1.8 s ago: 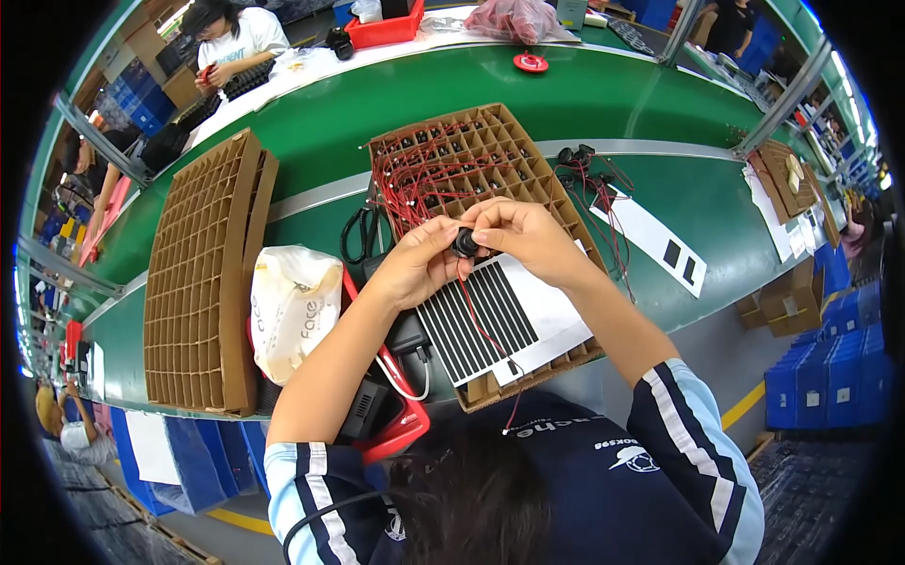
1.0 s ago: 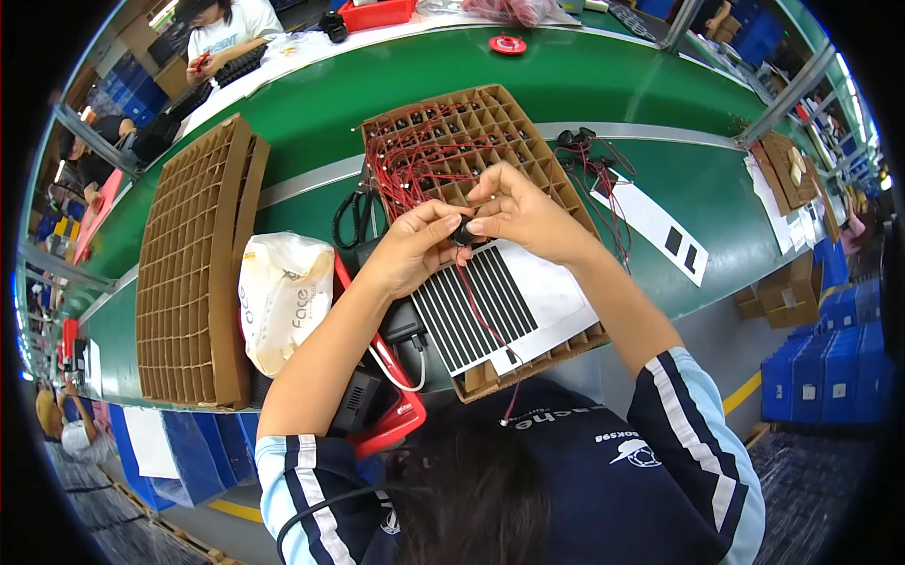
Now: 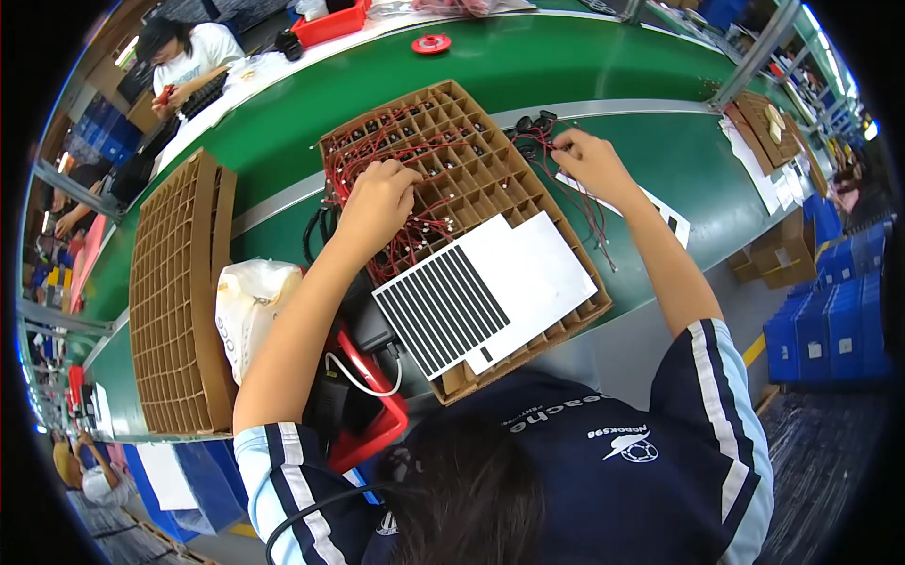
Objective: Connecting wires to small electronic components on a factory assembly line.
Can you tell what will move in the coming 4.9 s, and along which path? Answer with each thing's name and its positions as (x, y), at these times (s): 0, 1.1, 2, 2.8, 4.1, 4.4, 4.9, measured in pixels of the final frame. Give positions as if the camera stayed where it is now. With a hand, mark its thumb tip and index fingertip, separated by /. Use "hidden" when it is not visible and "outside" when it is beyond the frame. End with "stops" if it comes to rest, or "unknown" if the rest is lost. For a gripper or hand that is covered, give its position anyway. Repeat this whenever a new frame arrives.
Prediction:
small round black speaker with red wires: hidden (443, 299) (455, 303) (402, 231) (424, 278) (420, 272) (418, 261)
left hand: (411, 188)/(418, 176) (428, 306)/(427, 280) (460, 324)/(449, 295) (415, 240)/(414, 219) (430, 289)/(444, 264) (435, 282)/(435, 258) (412, 261)/(416, 246)
right hand: (561, 156)/(565, 147) (465, 264)/(454, 248) (489, 248)/(490, 244) (549, 220)/(521, 168) (451, 279)/(452, 271) (446, 281)/(447, 267) (461, 277)/(464, 262)

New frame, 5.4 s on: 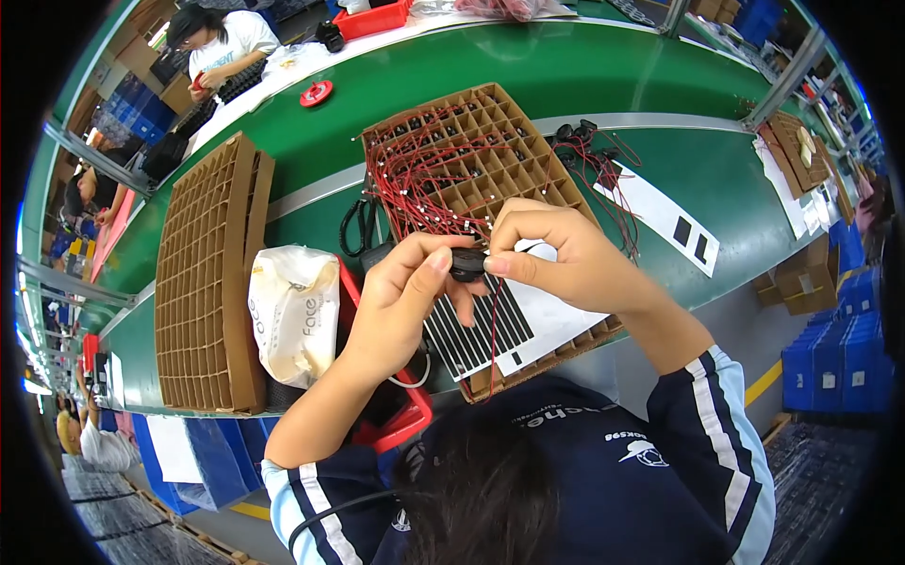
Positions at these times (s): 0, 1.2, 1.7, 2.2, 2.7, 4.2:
small round black speaker with red wires: (465, 264) (460, 264) (456, 264) (459, 263) (453, 266) (438, 276)
left hand: (451, 259)/(465, 245) (465, 264)/(467, 250) (461, 263)/(467, 237) (433, 257)/(456, 243) (421, 262)/(434, 247) (422, 237)/(429, 232)
right hand: (492, 274)/(504, 271) (488, 274)/(501, 268) (486, 276)/(501, 275) (488, 275)/(500, 270) (497, 292)/(509, 277) (443, 311)/(436, 235)

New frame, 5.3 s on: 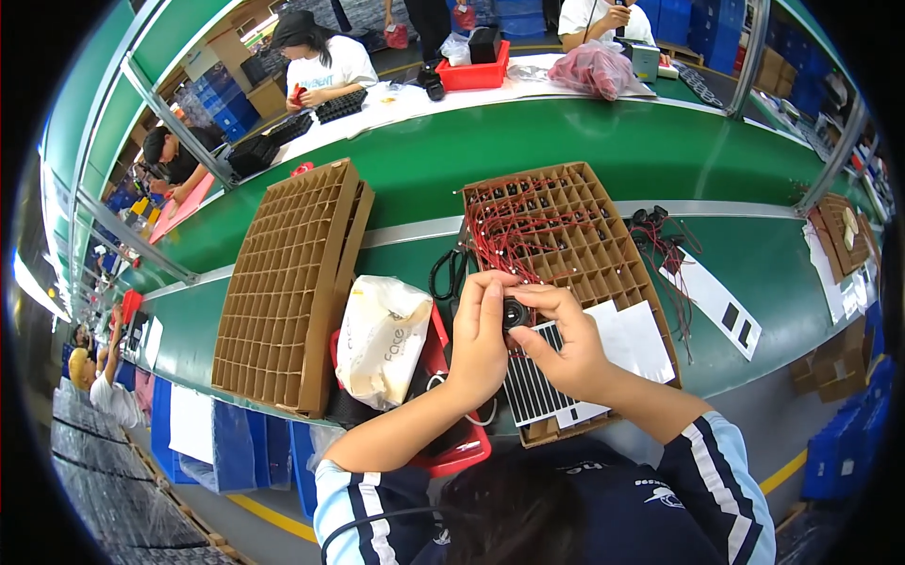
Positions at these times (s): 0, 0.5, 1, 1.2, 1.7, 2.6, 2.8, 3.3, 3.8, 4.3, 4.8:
small round black speaker with red wires: (513, 314) (504, 313) (524, 329) (533, 346) (533, 354) (564, 329) (555, 317) (560, 321) (557, 316) (561, 314) (566, 319)
small black foam adhesive tab: (747, 345) (747, 345) (747, 345) (747, 345) (747, 345) hidden hidden (746, 342) (745, 345) (720, 338) (650, 320)
left hand: (490, 282)/(509, 277) (527, 315)/(518, 285) (559, 337)/(531, 290) (568, 361)/(548, 300) (567, 376)/(542, 334) (562, 305)/(576, 323) (554, 297)/(572, 313) (554, 301)/(576, 305) (546, 296)/(573, 301) (550, 292)/(576, 295) (558, 292)/(587, 307)
right hand: (515, 335)/(522, 293) (519, 307)/(528, 287) (524, 301)/(521, 275) (519, 310)/(508, 282) (517, 333)/(498, 315) (719, 306)/(722, 301) (746, 341)/(749, 335) (747, 347)/(749, 342) (744, 347)/(749, 346) (745, 347)/(749, 347) (637, 331)/(641, 326)

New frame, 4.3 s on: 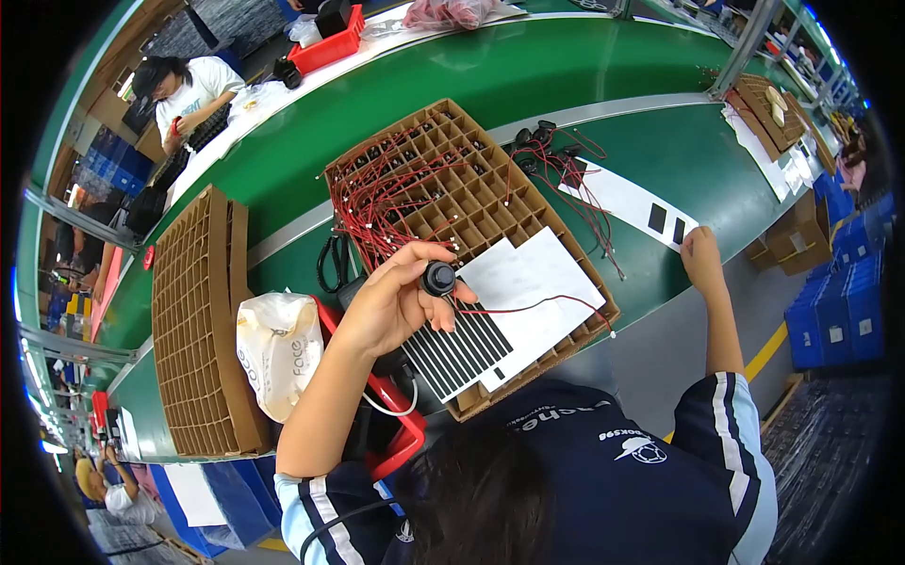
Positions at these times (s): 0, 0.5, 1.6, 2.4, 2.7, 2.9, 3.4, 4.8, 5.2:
small round black speaker with red wires: (438, 278) (442, 283) (467, 309) hidden hidden hidden hidden hidden hidden
small round black speaker with red wires: hidden hidden hidden (418, 181) (387, 214) (404, 255) (433, 322) (435, 326) (445, 347)
thin black foam adhesive strip: hidden hidden hidden hidden hidden hidden hidden (516, 329) (473, 337)
small black foam adhesive tab: (646, 251) (517, 271) hidden hidden hidden hidden hidden hidden hidden
left hand: (418, 258)/(450, 251) (421, 257)/(465, 261) (453, 280)/(461, 283) (402, 182)/(397, 186) (383, 233)/(367, 252) (432, 327)/(404, 335) (445, 335)/(428, 302) (412, 319)/(433, 305) (418, 331)/(452, 325)
right hand: (686, 245)/(690, 244) (534, 272)/(537, 266) (478, 323)/(464, 283) (508, 242)/(497, 223) (472, 295)/(461, 275) (471, 300)/(467, 285) (471, 297)/(463, 275) (486, 312)/(469, 294) (463, 331)/(458, 326)

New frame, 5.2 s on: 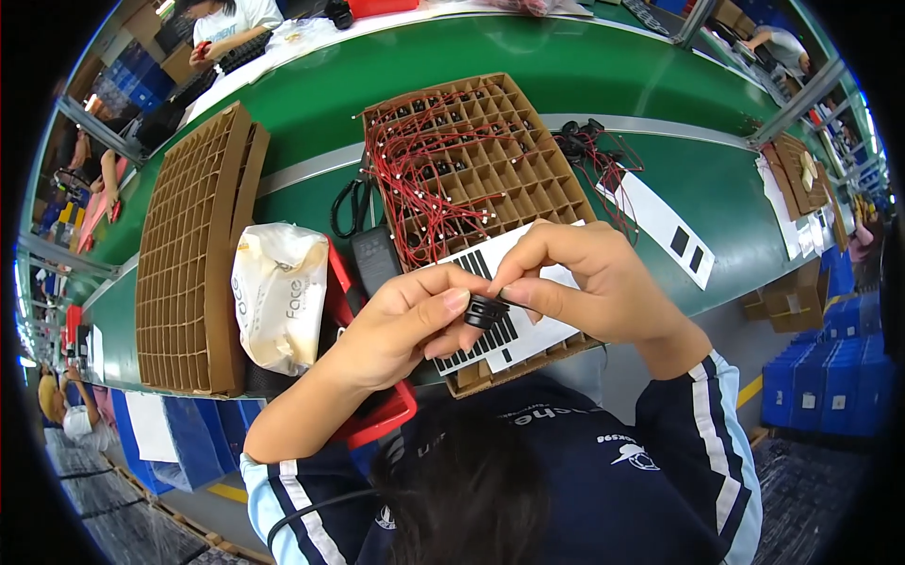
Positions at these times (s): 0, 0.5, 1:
small round black speaker with red wires: (484, 311) (479, 301) (470, 269)
left hand: (457, 288)/(490, 290) (462, 281)/(485, 278) (456, 289)/(410, 225)

